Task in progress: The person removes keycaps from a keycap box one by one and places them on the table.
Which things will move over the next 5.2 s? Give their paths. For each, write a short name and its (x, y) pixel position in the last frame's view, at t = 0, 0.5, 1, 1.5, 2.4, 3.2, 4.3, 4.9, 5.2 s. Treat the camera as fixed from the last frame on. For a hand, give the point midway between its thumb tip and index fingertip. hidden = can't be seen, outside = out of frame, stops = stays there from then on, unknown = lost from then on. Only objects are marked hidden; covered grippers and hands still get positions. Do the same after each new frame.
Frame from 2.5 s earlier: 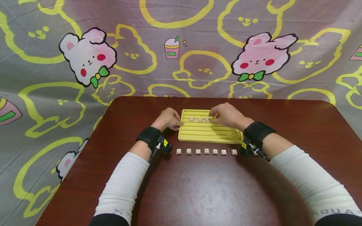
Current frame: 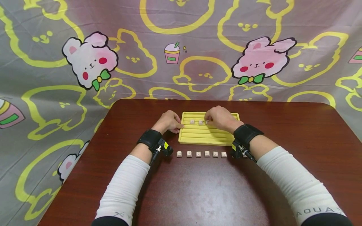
small pale pink keycap: (208, 122) (209, 122) (211, 124) (214, 126) (219, 130) (224, 134) (241, 139) (249, 141) (253, 143)
right hand: (197, 122) (198, 122) (200, 123) (204, 127) (209, 130) (214, 134) (230, 139) (238, 141) (241, 143)

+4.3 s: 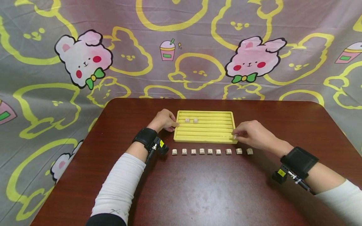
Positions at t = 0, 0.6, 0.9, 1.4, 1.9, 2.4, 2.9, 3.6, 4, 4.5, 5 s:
small pale pink keycap: (234, 137) (242, 139) (246, 140) (252, 143) (256, 146) (260, 150) stops
right hand: (223, 137) (231, 139) (235, 141) (240, 142) (244, 145) (247, 149) (249, 150) (249, 150) (251, 150) (254, 150) (242, 140)

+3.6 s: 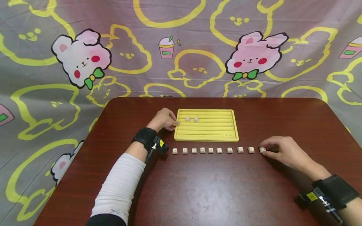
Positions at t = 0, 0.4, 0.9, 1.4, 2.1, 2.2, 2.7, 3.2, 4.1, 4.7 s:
right hand: (250, 148) (252, 149) (256, 148) (243, 139) (214, 128) (211, 127) (201, 124) (193, 121) (186, 118) (185, 120)

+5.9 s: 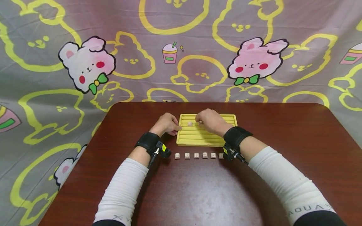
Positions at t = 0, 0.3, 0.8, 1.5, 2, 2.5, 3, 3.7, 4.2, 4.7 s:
small pale pink keycap: (199, 123) (201, 123) (205, 126) (214, 132) (224, 136) (233, 141) (247, 142) (267, 148) (277, 151) (278, 152)
right hand: (189, 124) (190, 123) (193, 126) (202, 134) (212, 139) (221, 143) (234, 143) (254, 149) (263, 150) (264, 152)

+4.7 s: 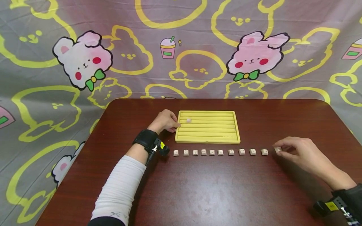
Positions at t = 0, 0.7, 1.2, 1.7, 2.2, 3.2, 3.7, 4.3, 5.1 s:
right hand: (263, 149) (263, 151) (264, 151) (264, 151) (264, 151) (268, 149) (245, 143) (213, 136) (192, 128)

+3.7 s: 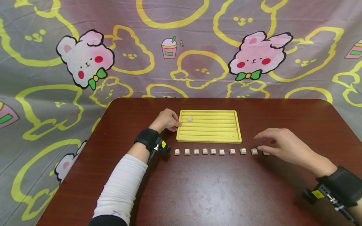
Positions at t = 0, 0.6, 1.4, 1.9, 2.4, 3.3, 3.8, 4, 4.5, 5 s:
small pale pink keycap: (189, 120) (189, 120) (189, 120) (189, 120) (189, 120) (189, 120) (190, 119) (192, 119) (195, 119) (200, 122)
right hand: (246, 143) (214, 136) (194, 127) (187, 122) (181, 121) (179, 121) (181, 120) (182, 119) (184, 121) (188, 124)

